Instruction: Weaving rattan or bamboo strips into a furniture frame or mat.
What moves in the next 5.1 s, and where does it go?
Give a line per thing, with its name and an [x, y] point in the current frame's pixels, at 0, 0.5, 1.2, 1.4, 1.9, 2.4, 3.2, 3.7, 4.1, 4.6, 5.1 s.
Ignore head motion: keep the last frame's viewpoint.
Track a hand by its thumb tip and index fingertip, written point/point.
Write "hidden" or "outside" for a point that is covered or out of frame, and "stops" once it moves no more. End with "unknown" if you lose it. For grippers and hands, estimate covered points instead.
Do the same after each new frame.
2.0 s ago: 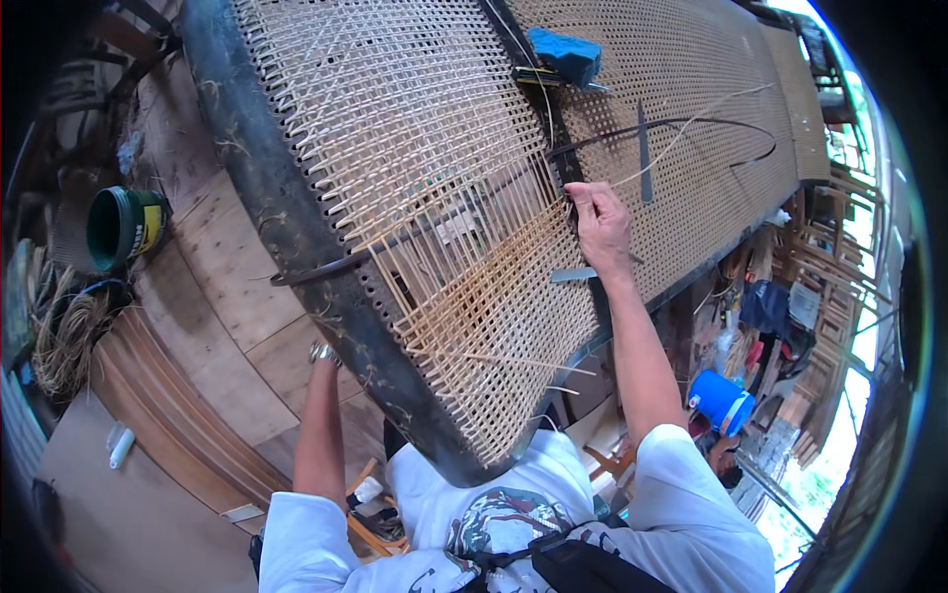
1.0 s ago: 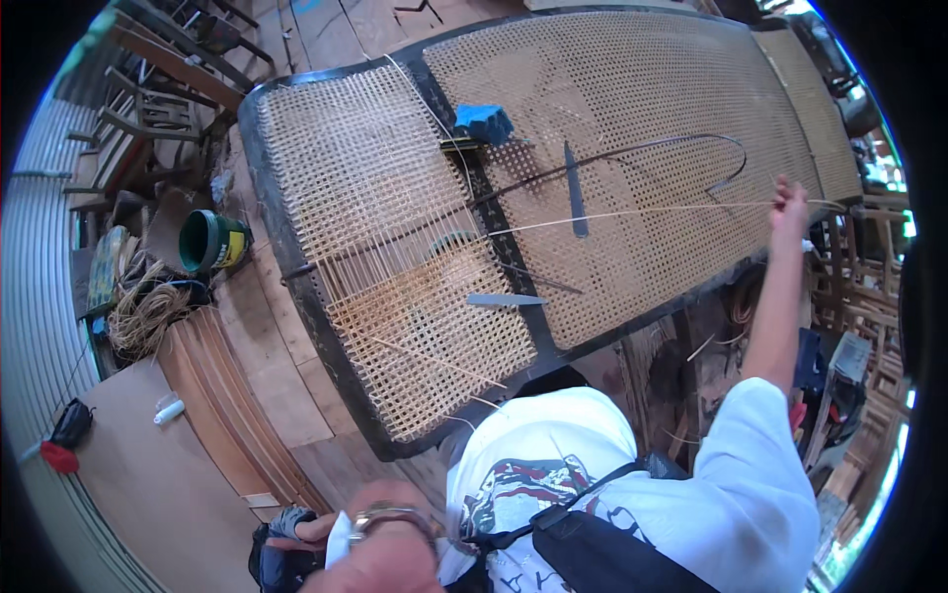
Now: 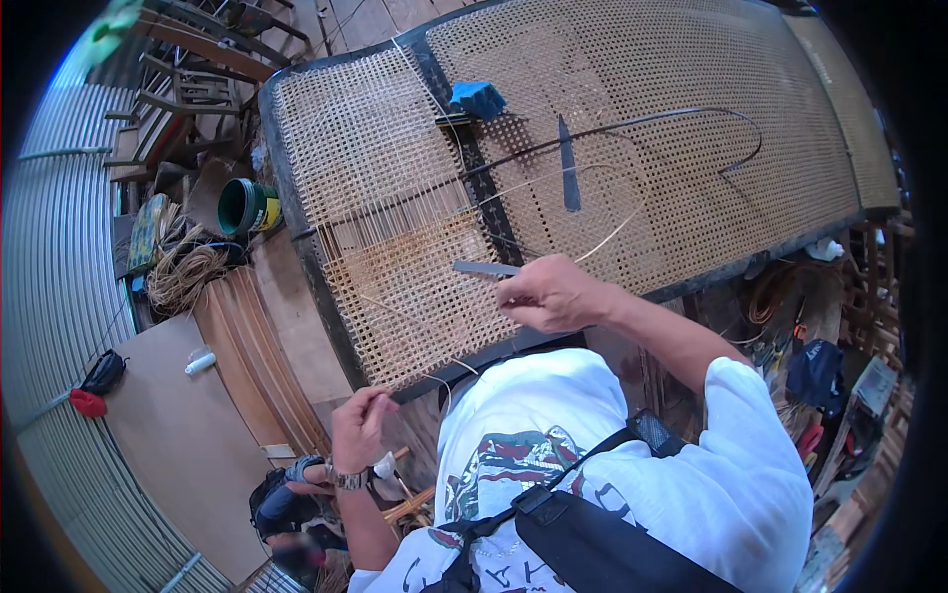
long pale rattan strip: [640, 200] [648, 215] hidden hidden hidden hidden hidden hidden hidden hidden [597, 285]
short rattan strip: hidden hidden [712, 342] [712, 342] [712, 342] [712, 342] [745, 301] [765, 271] [755, 243] [753, 228] [750, 242]
left hand: [382, 397]/[387, 392] [354, 348]/[362, 348] [351, 324]/[356, 330] [341, 316]/[347, 320] [319, 303]/[324, 305] [314, 315]/[322, 316] [311, 320]/[318, 321] [313, 322]/[321, 324] [319, 322]/[326, 325] [320, 336]/[328, 337] [480, 354]/[483, 349]
right hand: [513, 312]/[512, 306] [525, 289]/[513, 276] [521, 245]/[527, 241] [530, 240]/[536, 241] [711, 344]/[711, 346] [754, 320]/[752, 322] [725, 294]/[729, 294] [742, 271]/[737, 272] [739, 239]/[734, 243] [735, 239]/[722, 256] [542, 355]/[533, 326]

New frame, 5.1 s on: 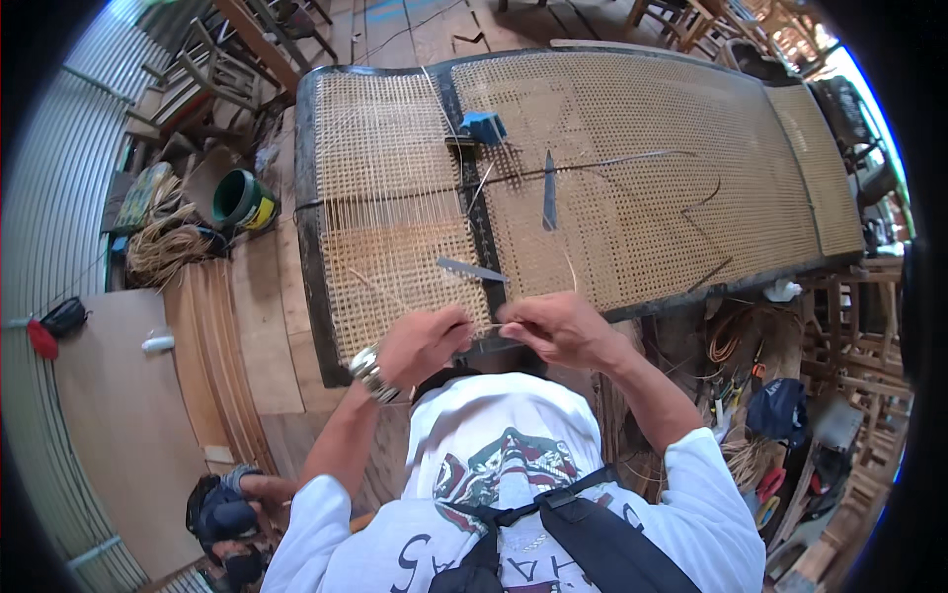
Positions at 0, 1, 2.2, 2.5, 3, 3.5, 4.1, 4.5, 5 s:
long pale rattan strip: [572, 270] [586, 153] [284, 152] [282, 64] [437, 270] [265, 227] [280, 354] [257, 309] [226, 324]
blue cloth: [483, 127] [483, 127] [491, 137] [451, 222] [667, 183] [786, 233] [491, 152] stops
left hand: [458, 327]/[461, 324] [384, 268]/[396, 262] [110, 106]/[125, 85] [160, 12]/outside [598, 148]/[593, 152] [131, 249]/[135, 261] unknown
right hand: [518, 327]/[513, 299] [445, 276]/[454, 276] [484, 149]/[488, 125] [452, 242]/[455, 206] [672, 179]/[663, 161] [788, 214]/[789, 219] [445, 192]/[430, 180] [458, 235]/[454, 233] [338, 275]/[336, 271]

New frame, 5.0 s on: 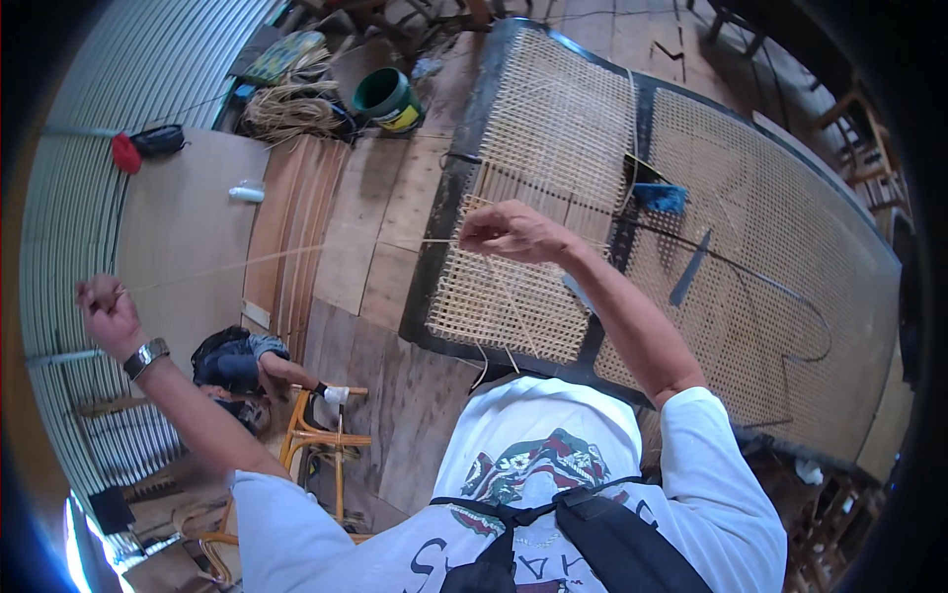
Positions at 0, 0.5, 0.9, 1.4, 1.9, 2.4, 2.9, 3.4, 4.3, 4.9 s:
long pale rattan strip: [333, 245] [432, 248] [734, 308] [690, 370] [686, 374] [691, 380] [577, 366] [370, 249] [517, 256] [702, 334]
left hand: [81, 288]/[83, 292] [221, 231]/[234, 220] [488, 188]/[503, 189] [611, 248]/[621, 261] [615, 245]/[619, 253] [603, 243]/[604, 247] [487, 210]/[487, 211] [240, 259]/[248, 257] [354, 208]/[339, 217] [475, 245]/[472, 248]
right hand: [469, 249]/[467, 242] [616, 296]/[607, 292] [842, 375]/[841, 360] [761, 526]/[765, 518] [736, 518]/[740, 512] [752, 519]/[756, 511] [644, 373]/[640, 359] [473, 274]/[478, 264] [719, 322]/[702, 332] [776, 392]/[769, 400]

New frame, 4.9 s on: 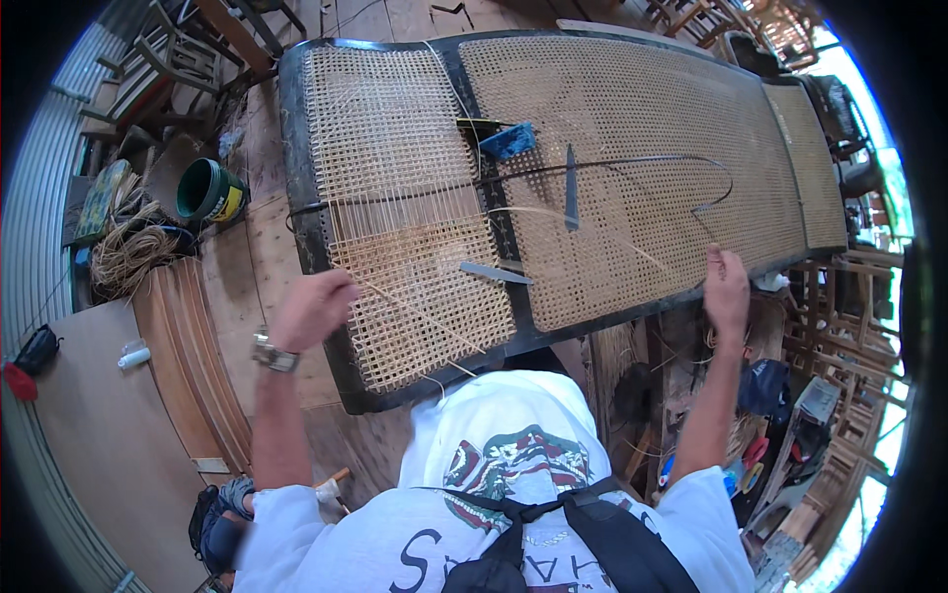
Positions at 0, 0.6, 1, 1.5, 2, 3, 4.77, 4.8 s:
long pale rattan strip: [615, 237] [679, 217] [687, 207] [688, 258] [696, 260] [679, 246] [671, 240] [672, 241]
short pointed metal blade: [493, 273] [493, 273] [493, 273] [493, 273] [507, 278] [453, 209] stops
left hand: [361, 290]/[359, 294] [493, 326]/[488, 326] [486, 300]/[482, 299] [456, 227]/[452, 223] [492, 273]/[489, 264] [445, 214]/[434, 221] [456, 212]/[447, 217] [456, 211]/[447, 215]
right hand: [712, 243]/[709, 253] [518, 320]/[519, 314] [560, 270]/[559, 268] [494, 208]/[492, 208] [491, 204]/[490, 205] [491, 203]/[492, 203] [484, 203]/[484, 205] [481, 203]/[482, 204]

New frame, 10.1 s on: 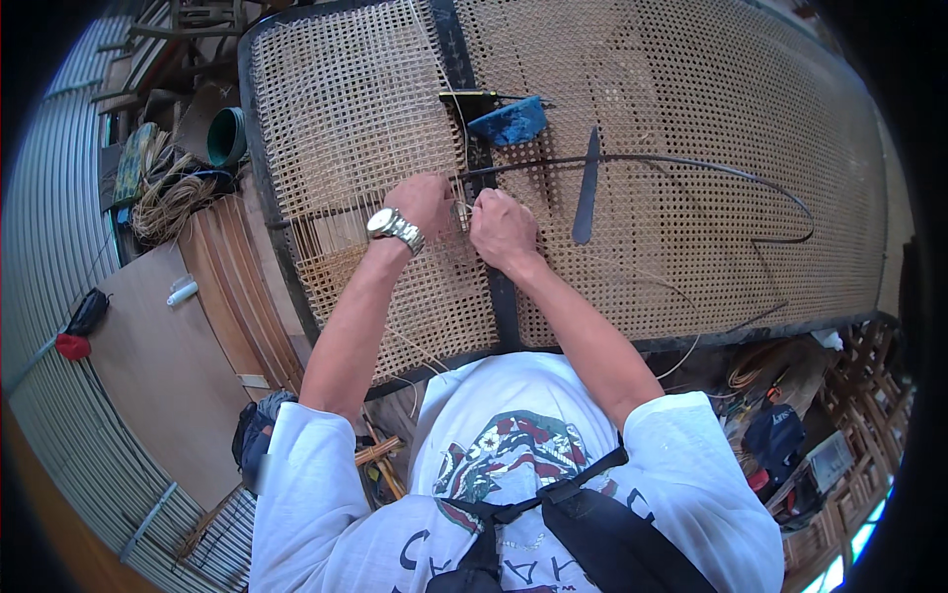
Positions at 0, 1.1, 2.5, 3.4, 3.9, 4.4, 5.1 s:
long pale rattan strip: [695, 311] [683, 191] [732, 250] [730, 253] [730, 250] [715, 218] [710, 252]
left hand: [442, 201]/[438, 201] [423, 207]/[419, 199] [433, 211]/[438, 207] [438, 205]/[428, 206] [440, 200]/[428, 204] [366, 221]/[356, 232] [426, 206]/[422, 210]
right hand: [478, 207]/[484, 208] [458, 196]/[456, 194] [465, 198]/[469, 198] [466, 201]/[469, 200] [457, 206]/[457, 198] [403, 213]/[398, 200] [452, 201]/[458, 202]

